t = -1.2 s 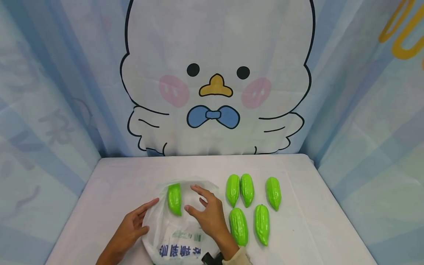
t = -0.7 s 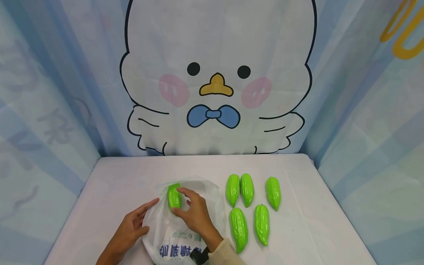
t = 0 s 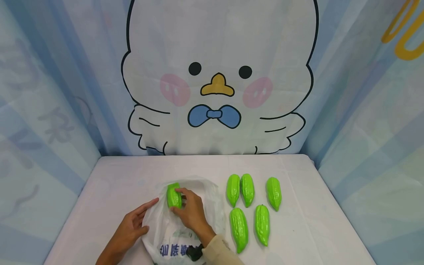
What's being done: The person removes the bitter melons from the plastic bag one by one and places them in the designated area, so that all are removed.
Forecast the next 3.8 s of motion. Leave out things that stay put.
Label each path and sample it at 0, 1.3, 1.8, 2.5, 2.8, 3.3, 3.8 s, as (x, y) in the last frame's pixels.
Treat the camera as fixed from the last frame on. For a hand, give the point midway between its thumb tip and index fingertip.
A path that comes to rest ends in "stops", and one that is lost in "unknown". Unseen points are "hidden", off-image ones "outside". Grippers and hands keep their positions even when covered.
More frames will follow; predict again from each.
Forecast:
green bitter melon: (174, 198) (194, 202) (216, 199) (245, 203) (259, 205) (273, 210) (279, 218)
right hand: (175, 197) (196, 204) (219, 202) (247, 205) (261, 206) (276, 213) (282, 223)

